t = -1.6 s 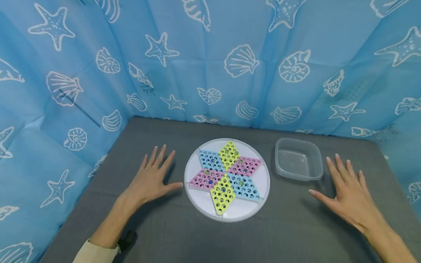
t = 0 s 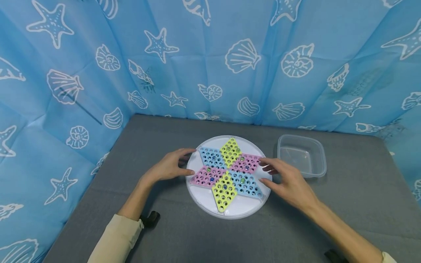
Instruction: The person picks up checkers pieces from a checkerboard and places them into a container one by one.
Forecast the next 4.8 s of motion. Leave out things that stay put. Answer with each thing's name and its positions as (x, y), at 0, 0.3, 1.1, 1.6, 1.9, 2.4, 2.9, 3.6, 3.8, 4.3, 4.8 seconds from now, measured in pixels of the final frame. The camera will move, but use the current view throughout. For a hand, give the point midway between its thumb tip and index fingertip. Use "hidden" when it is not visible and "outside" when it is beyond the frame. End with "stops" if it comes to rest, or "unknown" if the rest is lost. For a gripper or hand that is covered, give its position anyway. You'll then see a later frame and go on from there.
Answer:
green glass marble: (243, 180) (243, 180) (243, 180) (243, 180) (242, 179) (244, 178) (253, 168) (269, 154) (274, 150) (285, 144) (287, 144)
right hand: (264, 171) (258, 173) (247, 179) (244, 181) (245, 180) (246, 180) (255, 170) (271, 156) (276, 152) (287, 146) (289, 145)

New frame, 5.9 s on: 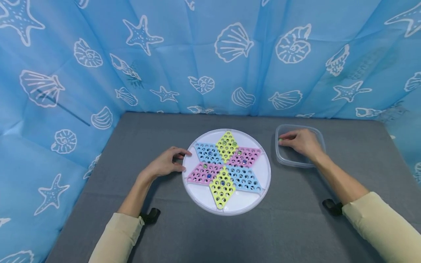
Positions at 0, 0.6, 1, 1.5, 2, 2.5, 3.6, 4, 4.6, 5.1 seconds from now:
blue glass marble: (245, 161) (245, 161) (245, 161) (245, 161) (245, 161) (245, 161) (245, 161) (245, 161) (246, 157) (259, 150)
right hand: (284, 140) (284, 141) (287, 137) (278, 138) (267, 144) (258, 149) (247, 163) (248, 162) (251, 158) (264, 151)

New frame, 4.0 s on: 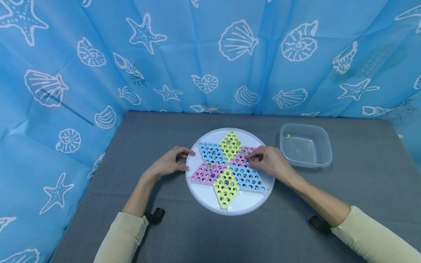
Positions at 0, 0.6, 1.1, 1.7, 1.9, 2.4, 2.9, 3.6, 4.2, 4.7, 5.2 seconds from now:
blue glass marble: (249, 161) (251, 157) (264, 149) (282, 141) (286, 138) (289, 138) (286, 139) (284, 143) hidden hidden hidden
right hand: (252, 162) (255, 158) (268, 151) (285, 143) (289, 140) (293, 139) (290, 141) (288, 144) (288, 135) (278, 136) (265, 139)

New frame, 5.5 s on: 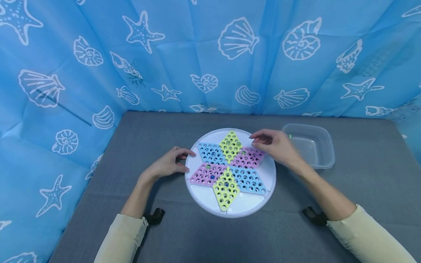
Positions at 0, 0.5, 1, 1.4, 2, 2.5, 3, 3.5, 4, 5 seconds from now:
green glass marble: (244, 153) (244, 153) (244, 153) (243, 153) (243, 150) (250, 145) (262, 143) (274, 140) (285, 138) (289, 141)
right hand: (256, 142) (250, 150) (248, 153) (247, 154) (247, 151) (252, 146) (265, 143) (277, 141) (288, 139) (293, 142)

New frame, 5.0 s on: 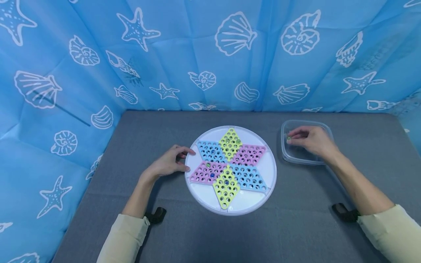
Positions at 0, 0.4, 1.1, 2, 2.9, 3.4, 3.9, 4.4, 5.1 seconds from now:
green glass marble: (289, 138) (287, 141) (287, 144) hidden (285, 146) stops
green glass marble: (238, 141) (238, 141) (238, 141) (238, 141) (238, 141) (238, 141) (237, 142) (238, 141) (246, 138)
right hand: (293, 138) (289, 140) (290, 143) (279, 134) (251, 137) (244, 141) (241, 143) (241, 142) (250, 138)

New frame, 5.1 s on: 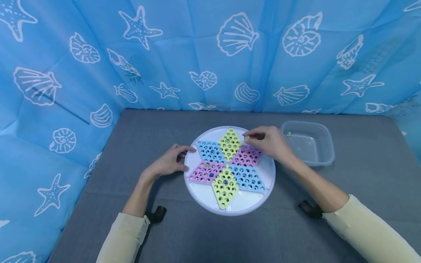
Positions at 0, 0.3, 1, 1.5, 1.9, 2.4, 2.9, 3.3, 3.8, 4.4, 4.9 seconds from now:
green glass marble: (247, 138) (261, 134) (284, 131) (288, 134) (287, 135) (286, 138) (286, 139) hidden hidden hidden hidden
right hand: (250, 138) (263, 134) (287, 130) (292, 133) (291, 135) (290, 137) (289, 139) (289, 137) (289, 128) (270, 125) (250, 131)

